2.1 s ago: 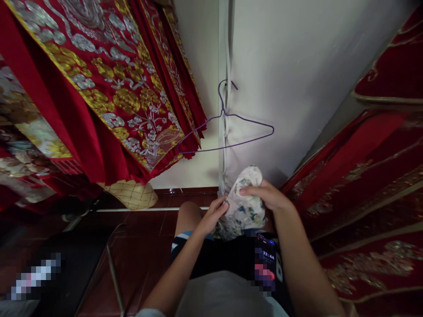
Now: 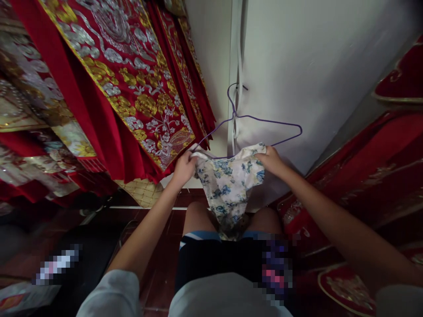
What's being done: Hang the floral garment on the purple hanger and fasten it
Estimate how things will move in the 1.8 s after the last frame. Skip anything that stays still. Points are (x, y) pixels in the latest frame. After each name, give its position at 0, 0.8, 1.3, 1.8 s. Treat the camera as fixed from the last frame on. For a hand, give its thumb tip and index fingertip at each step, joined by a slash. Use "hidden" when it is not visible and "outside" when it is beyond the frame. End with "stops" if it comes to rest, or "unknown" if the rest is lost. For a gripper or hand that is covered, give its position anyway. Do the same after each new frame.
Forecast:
white floral garment: (229, 185) (237, 176) (249, 174) (249, 170)
left hand: (196, 159)/(196, 162) (206, 135)/(209, 134) (197, 140)/(198, 137) (197, 155)/(195, 153)
right hand: (254, 158)/(254, 159) (279, 142)/(277, 139) unknown

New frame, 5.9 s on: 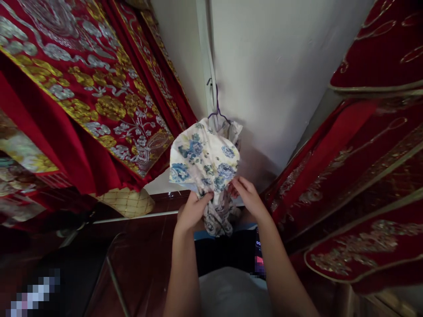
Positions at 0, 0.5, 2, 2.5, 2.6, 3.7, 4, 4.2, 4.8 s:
white floral garment: (210, 172) (207, 169) (213, 169) (217, 168) (221, 172) (213, 171) (223, 170) (230, 183) (226, 222)
right hand: (232, 179)/(230, 186) (225, 180)/(226, 182) (226, 151)/(229, 155) (222, 135)/(225, 141) (223, 137)/(225, 144) (225, 173)/(228, 177) (236, 185)/(239, 190) (252, 194)/(256, 200) (227, 206)/(219, 204)

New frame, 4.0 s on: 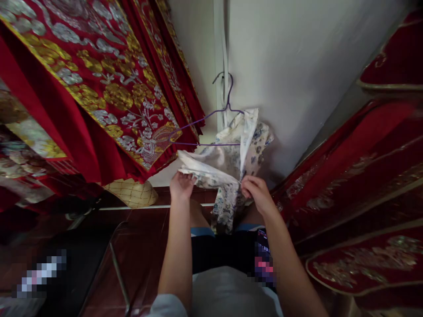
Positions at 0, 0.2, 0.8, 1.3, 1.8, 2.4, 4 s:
white floral garment: (229, 169) (235, 182) (229, 222) (227, 193) (222, 181) (220, 178) (239, 167)
purple wire hanger: (225, 124) (225, 124) (225, 124) (225, 124) (225, 124) (232, 124) (230, 114)
left hand: (181, 167)/(183, 171) (196, 177)/(196, 180) (233, 190)/(237, 189) (193, 202)/(187, 202) (181, 170)/(179, 175) (191, 131)/(195, 137) (186, 139)/(187, 137)
right hand: (242, 185)/(244, 191) (258, 196)/(261, 203) (232, 207)/(223, 203) (250, 154)/(246, 142) (246, 147)/(246, 151) (247, 149)/(248, 151) (299, 125)/(279, 130)

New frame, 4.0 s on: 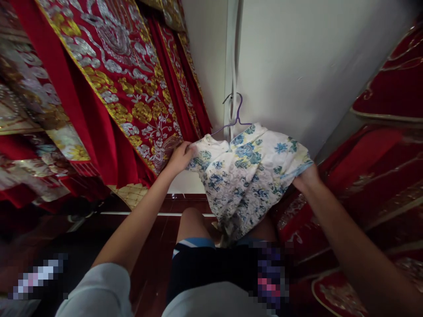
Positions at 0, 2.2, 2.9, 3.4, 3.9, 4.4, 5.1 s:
white floral garment: (243, 178) hidden (220, 177) (219, 181) (224, 177) (224, 176) (225, 183)
purple wire hanger: (237, 129) hidden (228, 138) stops
right hand: (301, 142)/(283, 145) (262, 230)/(249, 234) (235, 199)/(236, 197) (236, 198)/(239, 204) (231, 203)/(234, 210) (235, 144)/(236, 150) (230, 153)/(233, 159)

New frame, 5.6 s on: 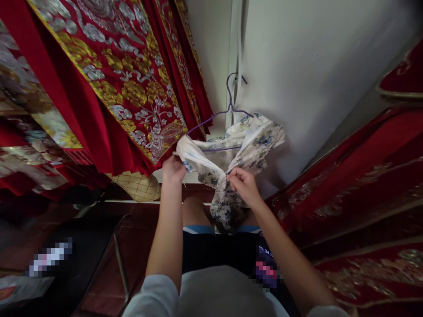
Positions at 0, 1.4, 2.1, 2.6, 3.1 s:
white floral garment: (229, 166) (232, 215) (222, 187) (223, 178) (224, 172)
left hand: (176, 149)/(178, 152) (235, 186)/(242, 186) (193, 181)/(193, 185) (193, 155)/(190, 165) (211, 131)/(214, 120)
right hand: (229, 177)/(232, 182) (223, 199)/(225, 196) (236, 149)/(236, 140) (243, 147)/(248, 153) (251, 145)/(251, 140)

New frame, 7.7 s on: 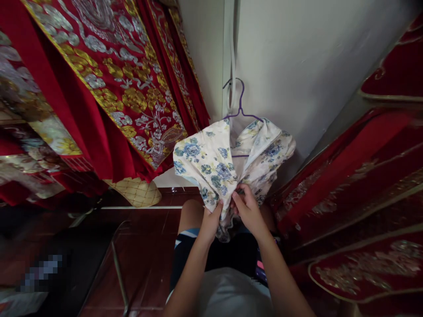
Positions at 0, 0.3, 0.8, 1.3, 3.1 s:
left hand: (225, 199)/(224, 194) (229, 200)/(224, 192) (229, 202)/(222, 192) (232, 204)/(229, 198) (169, 128)/(171, 136)
right hand: (231, 193)/(232, 193) (245, 197)/(247, 203) (242, 192)/(245, 198) (240, 201)/(242, 207) (240, 169)/(242, 174)

